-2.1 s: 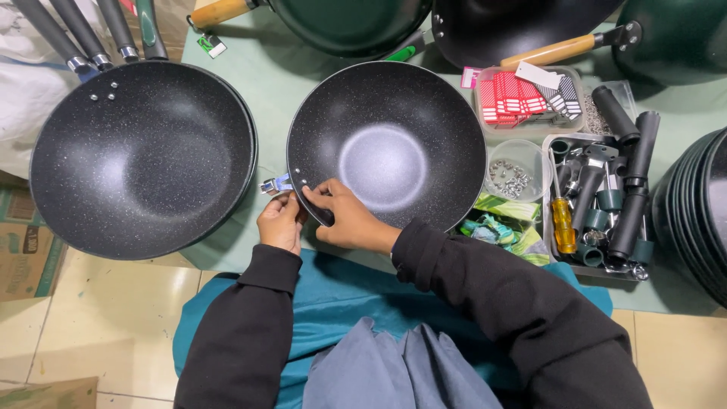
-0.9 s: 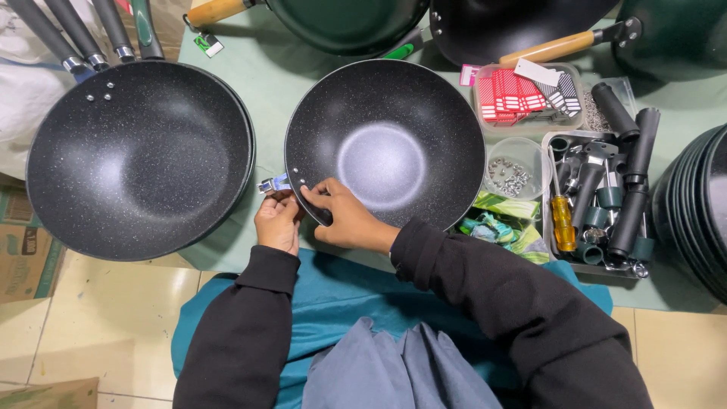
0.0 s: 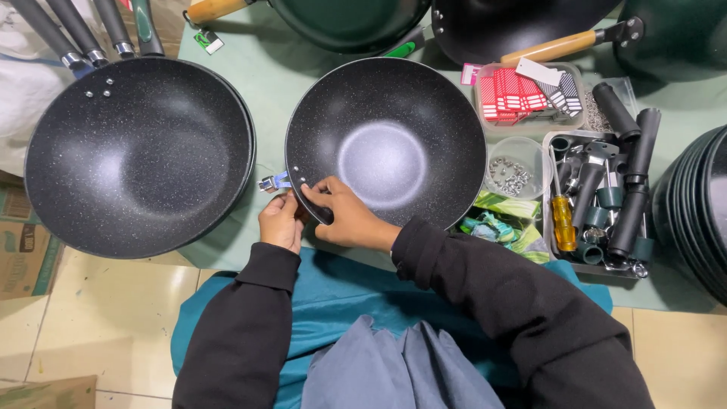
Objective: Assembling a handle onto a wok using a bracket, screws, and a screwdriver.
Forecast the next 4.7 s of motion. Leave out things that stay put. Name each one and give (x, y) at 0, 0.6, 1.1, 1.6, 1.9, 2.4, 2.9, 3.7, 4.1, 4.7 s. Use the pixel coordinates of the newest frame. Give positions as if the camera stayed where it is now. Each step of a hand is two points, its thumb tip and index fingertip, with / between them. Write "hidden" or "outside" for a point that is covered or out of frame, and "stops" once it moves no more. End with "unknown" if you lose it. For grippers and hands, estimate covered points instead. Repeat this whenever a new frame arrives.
black speckled wok with green exterior: (386, 144) (385, 144) (385, 144) (385, 145) (385, 146) (383, 149) (356, 151) (432, 108) (433, 125) (392, 146)
metal handle bracket: (274, 183) (273, 183) (273, 182) (274, 182) (274, 183) (273, 183) (248, 152) (527, 91) (546, 128) (499, 149)
left hand: (291, 188)/(295, 191) (294, 191)/(295, 190) (297, 191)/(293, 187) (299, 190)/(293, 187) (296, 191)/(293, 189) (291, 194)/(291, 194) (278, 172)/(274, 170) (506, 126)/(507, 120) (521, 151)/(525, 145) (489, 161)/(480, 156)
right hand: (322, 228)/(304, 189) (323, 229)/(304, 190) (322, 228)/(304, 190) (322, 227)/(305, 187) (324, 227)/(306, 185) (328, 221)/(305, 190) (314, 213)/(284, 169) (469, 188)/(485, 144) (484, 202)/(501, 163) (480, 198)/(467, 172)

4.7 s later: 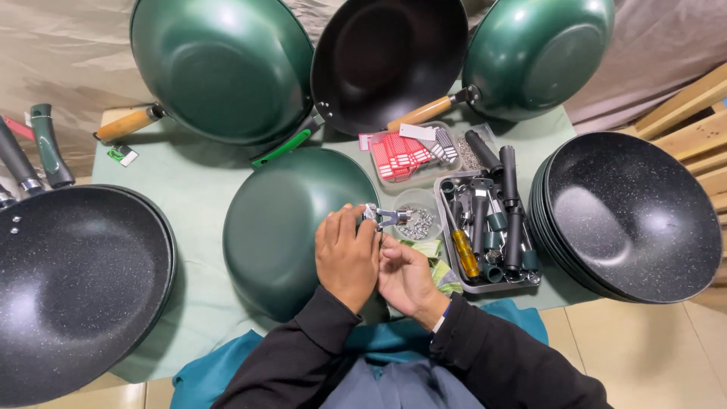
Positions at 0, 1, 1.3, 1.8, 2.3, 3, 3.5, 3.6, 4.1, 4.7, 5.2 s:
left hand: (380, 229)/(372, 226) (378, 224)/(373, 224) (375, 224)/(373, 224) (376, 225)/(374, 222) (375, 227)/(376, 224) (377, 227)/(373, 224) (363, 221)/(367, 215) (368, 220)/(365, 217) (361, 219)/(362, 218) (369, 229)/(366, 230) (365, 225)/(364, 231)
right hand: (390, 254)/(374, 233) (389, 264)/(370, 229) (387, 262)/(370, 231) (384, 239)/(371, 223) (383, 236)/(374, 220) (384, 233)/(376, 229) (379, 238)/(375, 233) (378, 240)/(372, 231) (363, 257)/(364, 235) (366, 253)/(366, 233) (364, 251)/(364, 232)

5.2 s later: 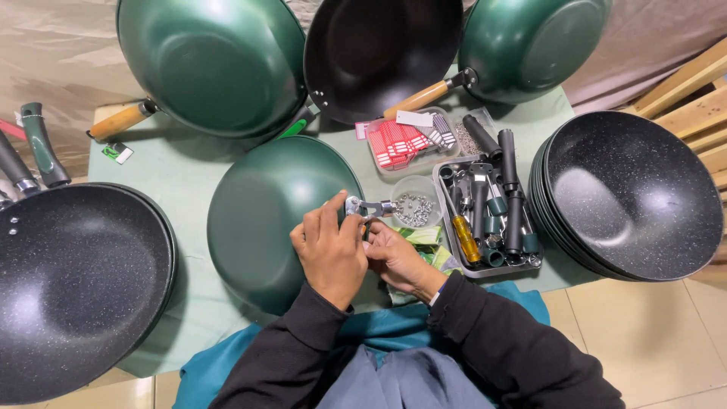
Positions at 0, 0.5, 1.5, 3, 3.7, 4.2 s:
black speckled wok with green exterior: (285, 225) (280, 218) (274, 246) (310, 233) (315, 237) (312, 242)
yellow-handled screwdriver: (460, 224) (460, 224) (460, 224) (478, 238) (490, 222) (397, 225)
metal handle bracket: (370, 208) (371, 210) (390, 245) (414, 214) (412, 195) hidden
left hand: (358, 218)/(357, 223) (349, 219)/(353, 214) (353, 263)/(341, 257) (399, 264)/(384, 264) (400, 274)/(382, 262) (404, 249)/(392, 221)
right hand: (359, 245)/(359, 225) (361, 245)/(358, 226) (384, 252)/(372, 240) (467, 209)/(465, 204) (486, 188)/(488, 181) (398, 205)/(397, 193)

